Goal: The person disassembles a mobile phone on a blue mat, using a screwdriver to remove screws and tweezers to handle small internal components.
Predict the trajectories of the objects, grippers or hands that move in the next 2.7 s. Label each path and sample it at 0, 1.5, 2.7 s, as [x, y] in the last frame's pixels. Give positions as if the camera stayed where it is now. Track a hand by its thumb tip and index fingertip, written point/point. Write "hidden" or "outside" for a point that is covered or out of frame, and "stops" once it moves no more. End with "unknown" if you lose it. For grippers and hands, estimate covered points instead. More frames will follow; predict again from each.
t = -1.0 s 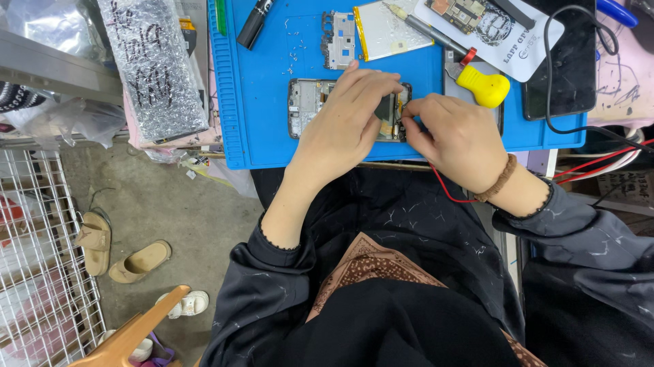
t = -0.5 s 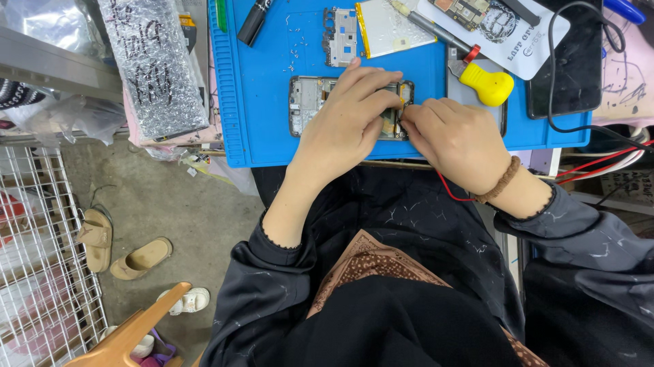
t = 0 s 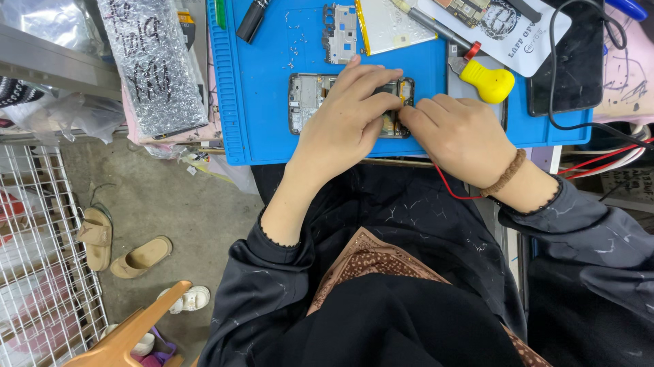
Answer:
right hand: [415, 128]/[407, 115] [423, 132]/[407, 121] [430, 127]/[409, 119]

